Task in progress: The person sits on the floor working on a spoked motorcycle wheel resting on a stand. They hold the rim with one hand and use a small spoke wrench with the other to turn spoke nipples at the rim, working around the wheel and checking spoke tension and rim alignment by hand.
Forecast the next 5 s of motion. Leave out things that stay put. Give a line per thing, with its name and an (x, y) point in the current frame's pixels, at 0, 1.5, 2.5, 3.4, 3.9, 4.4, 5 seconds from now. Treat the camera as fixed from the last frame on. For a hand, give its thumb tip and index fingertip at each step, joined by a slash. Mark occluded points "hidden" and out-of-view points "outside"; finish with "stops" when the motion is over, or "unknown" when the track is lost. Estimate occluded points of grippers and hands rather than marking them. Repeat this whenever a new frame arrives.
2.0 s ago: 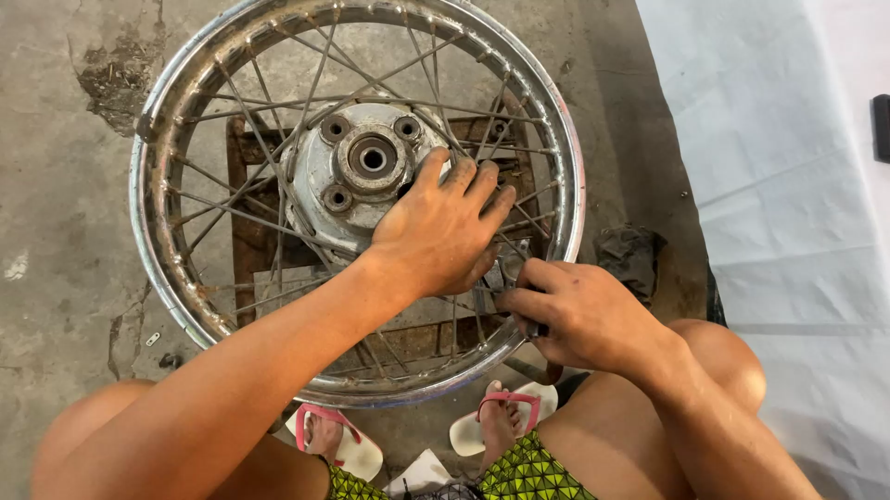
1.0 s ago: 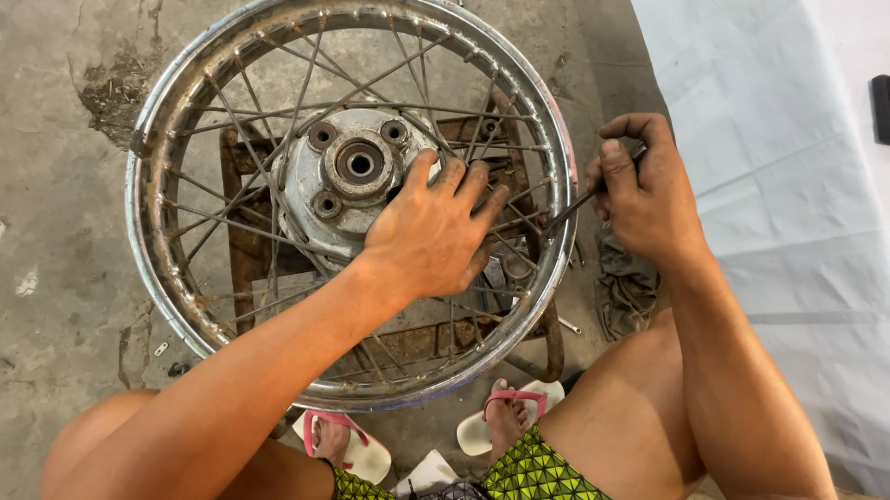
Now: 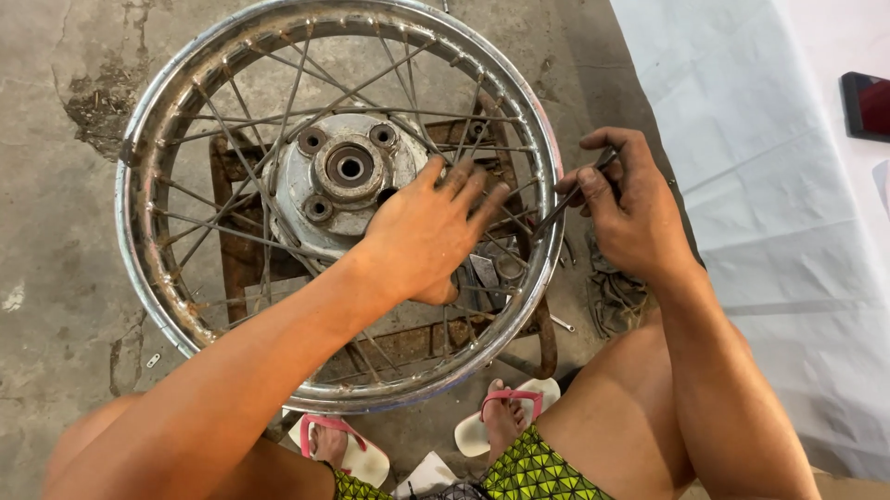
small dark spoke wrench: (576, 193) (589, 196) (581, 190) (589, 205) (585, 230) (578, 231) (574, 190)
left hand: (446, 292)/(496, 190) (452, 275)/(491, 196) (450, 283)/(498, 192) (448, 286)/(498, 196) (448, 265)/(505, 194) (447, 243)/(512, 197) (442, 270)/(510, 195)
right hand: (591, 167)/(592, 141) (595, 176)/(582, 167) (582, 168)/(573, 171) (602, 177)/(596, 171) (560, 236)/(548, 210) (594, 227)/(588, 193) (588, 169)/(574, 151)

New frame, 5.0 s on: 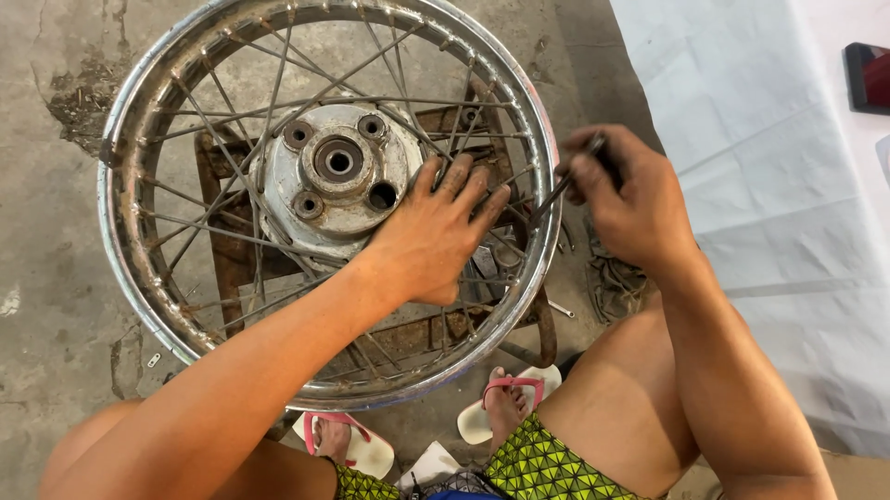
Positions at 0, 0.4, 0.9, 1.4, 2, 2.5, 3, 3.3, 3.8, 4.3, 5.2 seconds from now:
small dark spoke wrench: (567, 182) (555, 285) (579, 181) (544, 282) (573, 178) (572, 170) (531, 294) (586, 213) (586, 203) (576, 223) (574, 227)
left hand: (436, 269)/(503, 189) (437, 242)/(507, 188) (439, 269)/(503, 188) (436, 262)/(506, 188) (440, 271)/(502, 188) (442, 274)/(502, 184) (441, 252)/(506, 190) (440, 248)/(511, 194) (440, 270)/(504, 193) (436, 262)/(506, 192) (432, 260)/(506, 190)
right hand: (582, 160)/(566, 142) (545, 294)/(525, 279) (607, 152)/(586, 141) (537, 301)/(519, 285) (597, 149)/(576, 139) (592, 129)/(572, 129) (526, 301)/(504, 294) (583, 210)/(575, 195) (568, 211)/(574, 215) (555, 241)/(555, 233) (550, 240)/(553, 236)

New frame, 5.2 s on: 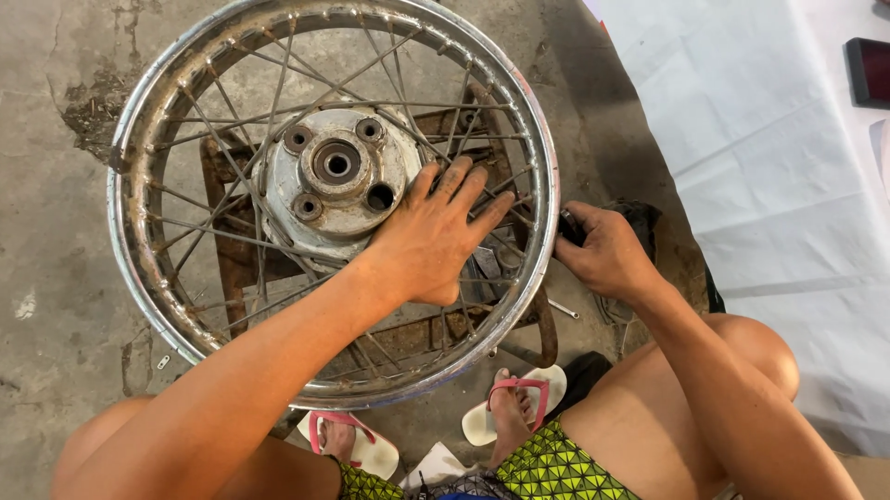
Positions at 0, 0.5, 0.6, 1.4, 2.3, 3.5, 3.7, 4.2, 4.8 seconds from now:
chrome spoked motorcycle wheel: (332, 189) (332, 189) (332, 189) (332, 189) (318, 184) (314, 187) (311, 184) (309, 180) (301, 174)
small dark spoke wrench: (570, 228) (567, 232) (565, 229) (559, 227) (551, 227) (548, 228) (542, 228) (540, 229) (535, 232)
left hand: (431, 264)/(502, 193) (430, 267)/(502, 193) (430, 265)/(500, 192) (426, 263)/(497, 191) (491, 208)/(491, 198) (483, 209)/(487, 204) (478, 211)/(486, 210) (492, 221)/(481, 214) (479, 226)/(485, 213)
right hand: (546, 242)/(549, 237) (541, 242)/(552, 238) (536, 242)/(544, 230) (524, 241)/(539, 228) (519, 237)/(538, 232) (516, 243)/(529, 227) (515, 250)/(519, 234) (503, 252)/(517, 244) (495, 248)/(510, 242)

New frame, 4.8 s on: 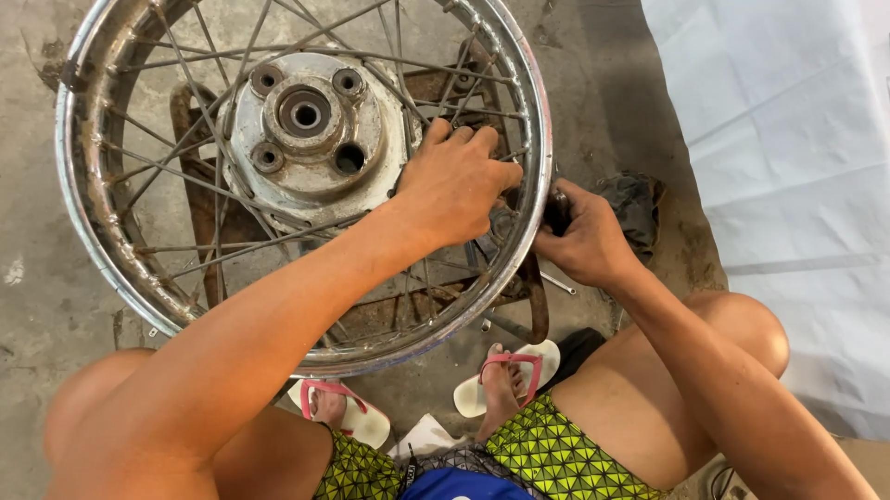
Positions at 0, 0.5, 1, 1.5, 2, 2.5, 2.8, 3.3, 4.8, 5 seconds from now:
chrome spoked motorcycle wheel: (306, 144) (303, 145) (319, 154) (371, 193) (371, 193) (357, 195) (346, 191) (340, 184) (345, 195) (346, 195)
small dark spoke wrench: (558, 210) (567, 211) (659, 159) (627, 159) (571, 185) (545, 183) (527, 208) hidden (554, 225) (554, 224)
thin metal spoke: hidden hidden hidden hidden (405, 83) (373, 78) (419, 128) (401, 74) (364, 77) (315, 63)
left hand: (497, 202)/(503, 189) (496, 201)/(503, 185) (503, 207)/(492, 191) (436, 98)/(486, 85) (381, 84)/(391, 68) (342, 53)/(352, 58) (366, 111)/(387, 114) (357, 49)/(358, 49) (289, 61)/(316, 58) (242, 36)/(262, 15)
right hand: (513, 227)/(529, 220) (537, 236)/(547, 216) (605, 174)/(624, 163) (577, 169)/(581, 153) (530, 190)/(520, 165) (539, 188)/(535, 160) (538, 226)/(534, 204) (522, 236)/(520, 225) (531, 230)/(547, 257) (531, 228)/(550, 256)

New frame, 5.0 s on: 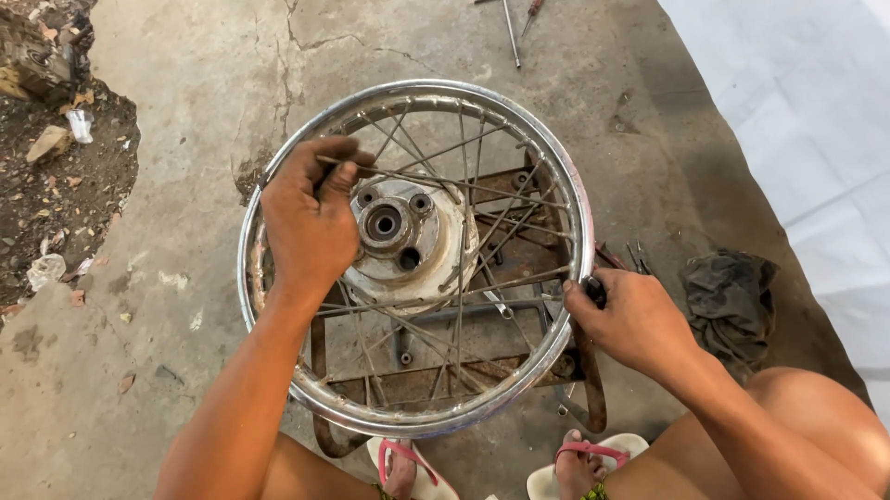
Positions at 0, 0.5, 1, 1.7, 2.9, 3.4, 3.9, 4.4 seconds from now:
chrome spoked motorcycle wheel: (416, 256) (417, 257) (423, 255) (430, 254) (431, 276) (420, 277) (430, 279) (426, 285)
small dark spoke wrench: (594, 289) (593, 293) (600, 295) (602, 312) (646, 229) (613, 170) hidden hidden
thin metal spoke: (389, 172) (438, 181) (455, 182) (473, 193) (485, 199) (469, 199) (451, 197) (437, 200)
left hand: (348, 160)/(360, 149) (404, 167)/(405, 164) (423, 179)/(409, 179) (429, 181)/(415, 187) (436, 206)/(425, 208) (425, 208)/(426, 211) (440, 212)/(441, 221) (461, 142)/(457, 154)
right hand: (568, 291)/(592, 319) (567, 295)/(595, 322) (571, 302)/(598, 331) (573, 314)/(591, 345) (625, 233)/(619, 250) (585, 141)/(580, 138) (461, 205)/(446, 195) (471, 202)/(461, 200)

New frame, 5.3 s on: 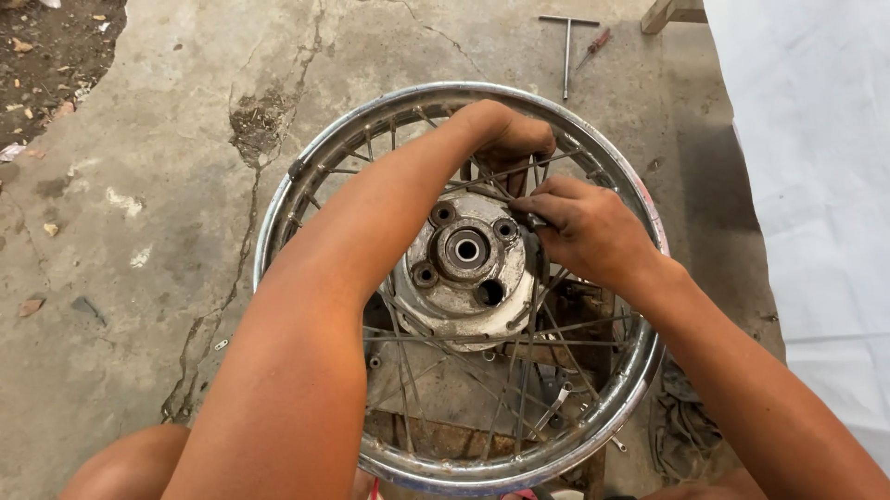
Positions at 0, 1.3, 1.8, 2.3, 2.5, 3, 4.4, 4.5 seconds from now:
chrome spoked motorcycle wheel: (460, 281) (446, 270) (429, 277) (430, 288) (428, 285) (505, 334) stops
small dark spoke wrench: hidden (642, 148) (593, 172) (557, 191) (545, 197) (707, 166) (771, 390) (759, 383)
thin metal spoke: (498, 196) (536, 210) (526, 222) (526, 232) (523, 226) (652, 223) (613, 293) (615, 295)
left hand: (546, 163)/(532, 159) (560, 148)/(554, 135) (527, 186)/(508, 198) (515, 204)/(493, 209) (517, 207)/(487, 211) (560, 162)/(537, 169) (501, 325)/(541, 293) (516, 321)/(552, 285)
right hand: (539, 222)/(519, 208) (610, 99)/(597, 122) (554, 159)/(548, 168) (543, 200)/(528, 213) (560, 183)/(552, 186) (649, 168)/(626, 184) (763, 302)/(733, 295) (762, 270)/(707, 286)

